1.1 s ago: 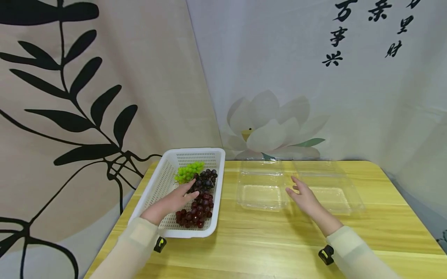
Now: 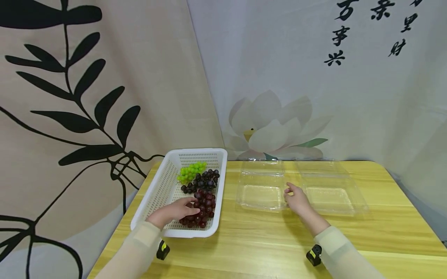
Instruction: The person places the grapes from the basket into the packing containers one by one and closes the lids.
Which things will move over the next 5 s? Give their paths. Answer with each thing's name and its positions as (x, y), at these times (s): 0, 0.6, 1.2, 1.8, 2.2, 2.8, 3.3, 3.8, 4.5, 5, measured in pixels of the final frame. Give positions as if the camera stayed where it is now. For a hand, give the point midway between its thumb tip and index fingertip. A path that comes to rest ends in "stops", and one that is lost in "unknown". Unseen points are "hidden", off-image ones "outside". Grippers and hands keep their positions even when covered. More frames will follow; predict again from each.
bunch of red grapes: (200, 212) (200, 212) (202, 210) (201, 210) (202, 209) (202, 206) (203, 208) (203, 207) (203, 193) (203, 184)
left hand: (195, 205) (193, 203) (200, 203) (204, 203) (202, 204) (199, 202) (201, 210) (200, 203) (198, 197) (196, 190)

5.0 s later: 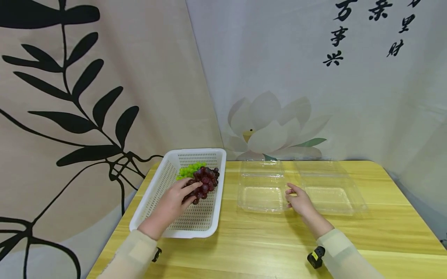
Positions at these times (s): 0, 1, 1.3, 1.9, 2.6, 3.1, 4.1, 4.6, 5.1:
bunch of red grapes: (203, 184) (219, 172) (227, 169) (249, 169) (269, 172) (273, 186) (272, 191) (273, 193) (272, 195)
left hand: (195, 191) (213, 178) (221, 176) (243, 176) (265, 178) (269, 190) (268, 196) stops

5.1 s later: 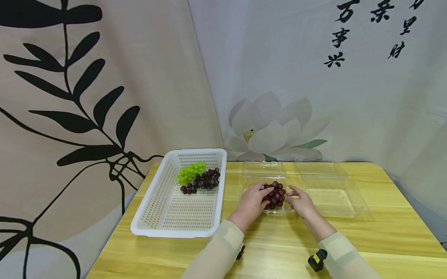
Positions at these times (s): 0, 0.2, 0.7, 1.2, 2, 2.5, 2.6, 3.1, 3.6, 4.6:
left hand: (267, 195) (263, 193) (261, 192) (240, 186) (236, 191) stops
right hand: (284, 192) (284, 192) (284, 192) (285, 192) (287, 185) (282, 171) (282, 171) (284, 164) (285, 158) (287, 168)

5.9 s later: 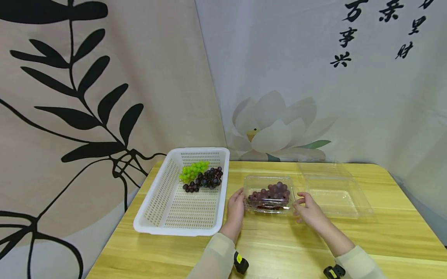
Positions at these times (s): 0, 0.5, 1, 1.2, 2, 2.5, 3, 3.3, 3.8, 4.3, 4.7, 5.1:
left hand: (239, 190) (239, 191) (239, 190) (239, 190) (239, 191) (239, 191) (239, 191) (240, 196) stops
right hand: (291, 199) (288, 211) (287, 211) (287, 211) (292, 183) stops

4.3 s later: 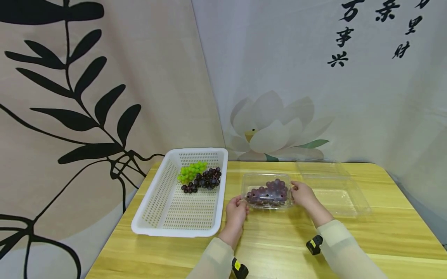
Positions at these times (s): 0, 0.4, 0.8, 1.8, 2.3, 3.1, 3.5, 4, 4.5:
left hand: (241, 199) (240, 198) (240, 197) (254, 191) (257, 188) (209, 161) (205, 167) (206, 174) (210, 178)
right hand: (287, 185) (287, 184) (288, 184) (307, 180) (340, 179) (357, 193) (353, 192) (356, 195) (356, 195)

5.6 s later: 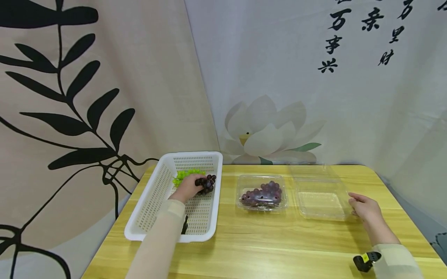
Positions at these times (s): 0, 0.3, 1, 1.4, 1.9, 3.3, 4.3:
bunch of dark purple grapes: (205, 184) (202, 184) (201, 177) (205, 172) (210, 164) (250, 154) (296, 165)
left hand: (201, 182) (199, 178) (198, 169) (199, 163) (203, 155) (243, 142) (291, 153)

